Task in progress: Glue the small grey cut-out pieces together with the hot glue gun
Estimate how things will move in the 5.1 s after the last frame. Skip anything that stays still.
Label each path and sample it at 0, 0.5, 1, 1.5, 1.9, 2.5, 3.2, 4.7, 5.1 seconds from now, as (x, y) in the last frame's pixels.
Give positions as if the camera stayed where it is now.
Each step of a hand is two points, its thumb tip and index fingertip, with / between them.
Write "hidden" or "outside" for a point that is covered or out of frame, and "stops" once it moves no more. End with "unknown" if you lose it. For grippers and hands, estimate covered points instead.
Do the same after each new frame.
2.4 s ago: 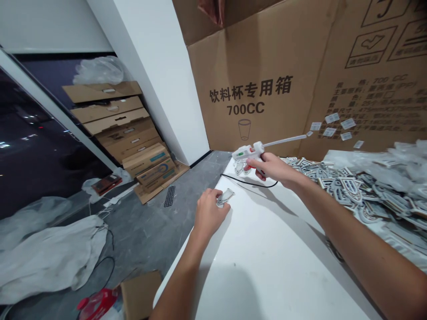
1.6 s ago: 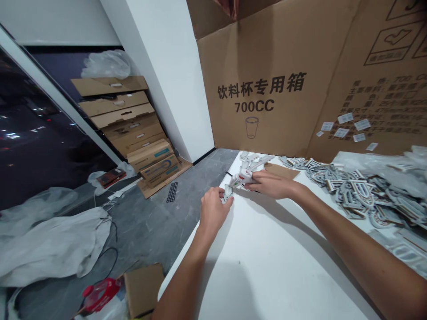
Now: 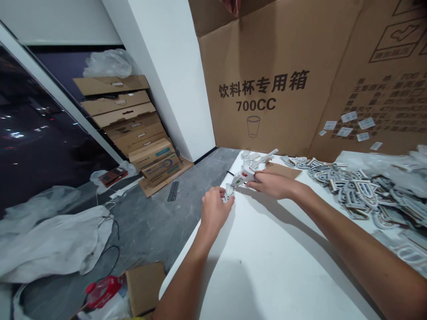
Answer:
white hot glue gun: (246, 174) (253, 172) (287, 147) (351, 99) (362, 92) (349, 92) (254, 159) (245, 181) (246, 181)
small grey cut-out piece: (228, 193) (229, 191) (228, 190) (249, 187) (263, 167) (265, 171) stops
small grey cut-out piece: (345, 249) (345, 249) (345, 249) (345, 249) (345, 249) (289, 223) (234, 194) stops
left hand: (232, 197)/(226, 193) (229, 198)/(228, 189) (228, 198)/(227, 191) (250, 194)/(248, 188) (279, 182)/(275, 172) (290, 229)/(284, 225) (236, 201)/(232, 199) stops

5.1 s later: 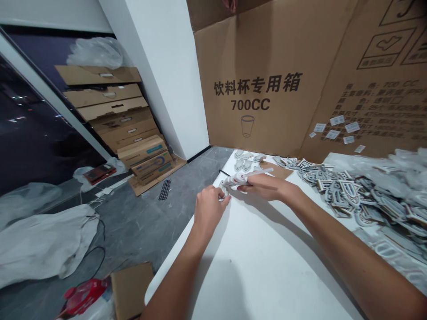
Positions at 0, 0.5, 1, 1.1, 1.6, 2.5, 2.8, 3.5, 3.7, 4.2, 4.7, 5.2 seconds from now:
white hot glue gun: (238, 180) (237, 181) (246, 171) (246, 171) (269, 142) (246, 161) (238, 176) stops
left hand: (229, 197)/(225, 199) (229, 197)/(225, 200) (227, 198)/(224, 198) (226, 198)/(223, 197) (228, 197)/(224, 198) (224, 196)/(221, 191) stops
right hand: (240, 189)/(246, 193) (240, 188)/(248, 192) (240, 182)/(250, 184) (240, 182)/(251, 184) (262, 145)/(263, 150) (245, 169)/(255, 177) (242, 186)/(250, 188) stops

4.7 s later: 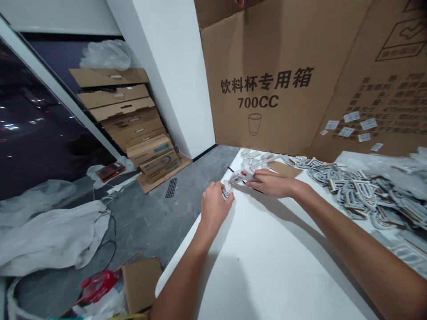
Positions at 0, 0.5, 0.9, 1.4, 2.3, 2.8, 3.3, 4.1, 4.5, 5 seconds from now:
white hot glue gun: (244, 176) (244, 175) (244, 175) (246, 170) (299, 133) (338, 95) (253, 117) (272, 113) (265, 136) (257, 153)
small grey cut-out piece: (227, 189) (227, 189) (226, 189) (227, 188) (230, 188) (247, 177) (250, 177) (253, 177) stops
small grey cut-out piece: hidden hidden hidden hidden hidden hidden hidden (264, 220) (243, 203) (230, 197)
left hand: (230, 193)/(226, 190) (230, 193)/(225, 190) (229, 193)/(225, 189) (229, 194)/(225, 189) (230, 194)/(227, 190) (249, 184)/(246, 178) unknown
right hand: (247, 182)/(258, 189) (248, 183)/(258, 189) (247, 181)/(258, 188) (248, 179)/(259, 184) (296, 126)/(287, 134) (356, 81)/(317, 102) (262, 143)/(254, 138) (274, 126)/(266, 135) (262, 145)/(264, 154) (254, 161)/(258, 169)

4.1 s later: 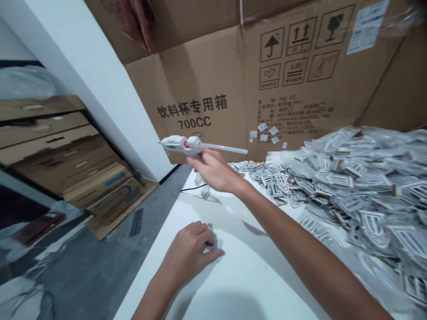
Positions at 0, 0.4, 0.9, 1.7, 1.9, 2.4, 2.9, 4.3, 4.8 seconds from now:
white hot glue gun: (185, 146) (194, 161) (194, 176) (192, 194) (192, 195) (190, 200) (189, 201) (199, 193) (210, 156)
small grey cut-out piece: (211, 238) (191, 228) (181, 224) (181, 220) stops
left hand: (221, 249)/(213, 249) (184, 238)/(194, 230) (181, 229)/(184, 221) (186, 226)/(185, 224) (186, 226)/(186, 225) (186, 226)/(186, 226) (186, 226)/(186, 226) (185, 227)/(185, 224) (184, 224)/(177, 215)
right hand: (187, 157)/(187, 163) (193, 170)/(197, 176) (192, 184)/(199, 190) (189, 207)/(202, 212) (190, 208)/(204, 212) (191, 210)/(203, 211) (189, 213)/(202, 214) (199, 198)/(205, 201) (207, 157)/(207, 164)

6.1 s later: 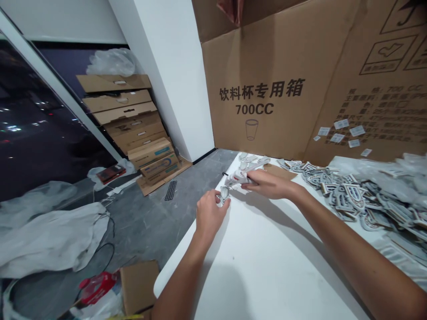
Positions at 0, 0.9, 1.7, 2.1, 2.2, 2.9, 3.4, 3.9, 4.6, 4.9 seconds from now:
white hot glue gun: (239, 178) (238, 181) (238, 181) (237, 181) (237, 181) (239, 178) (245, 175) (285, 135) (261, 121) (245, 118)
small grey cut-out piece: (222, 196) (223, 197) (223, 196) (224, 196) (223, 196) (224, 196) (224, 194) (225, 193) (241, 186) hidden
left hand: (226, 200)/(221, 196) (227, 200)/(222, 197) (227, 200)/(222, 196) (227, 200)/(222, 196) (227, 200)/(222, 196) (227, 201)/(222, 197) (227, 201)/(222, 194) (227, 200)/(224, 195) (250, 193)/(243, 182) (327, 249)/(336, 246)
right hand: (244, 186)/(251, 188) (243, 188)/(249, 193) (242, 188)/(249, 194) (242, 188)/(246, 194) (241, 188)/(243, 194) (243, 187)/(251, 195) (245, 184)/(251, 187) (277, 134)/(271, 139) (253, 138)/(252, 130) (240, 145)/(243, 121)

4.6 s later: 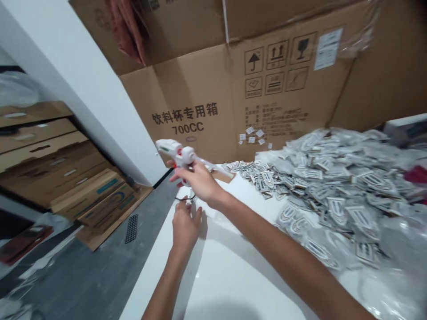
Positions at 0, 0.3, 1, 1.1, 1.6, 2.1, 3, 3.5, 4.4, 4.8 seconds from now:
white hot glue gun: (177, 154) (158, 157) (175, 149) (184, 146) (182, 188) (189, 212) (188, 215) (189, 214) (197, 205) (209, 164)
small grey cut-out piece: hidden (250, 231) (249, 257) (249, 261) (183, 244) (183, 233) stops
left hand: (200, 209)/(193, 200) (256, 233)/(261, 228) (265, 259)/(265, 256) (252, 267)/(246, 259) (185, 250)/(188, 245) (184, 240)/(189, 237) stops
right hand: (173, 170)/(172, 162) (159, 181)/(159, 159) (175, 166)/(174, 151) (181, 162)/(180, 150) (179, 199)/(195, 202) (189, 221)/(202, 223) (191, 222)/(203, 224) (192, 221)/(205, 224) (196, 215)/(203, 218) (199, 172)/(206, 173)

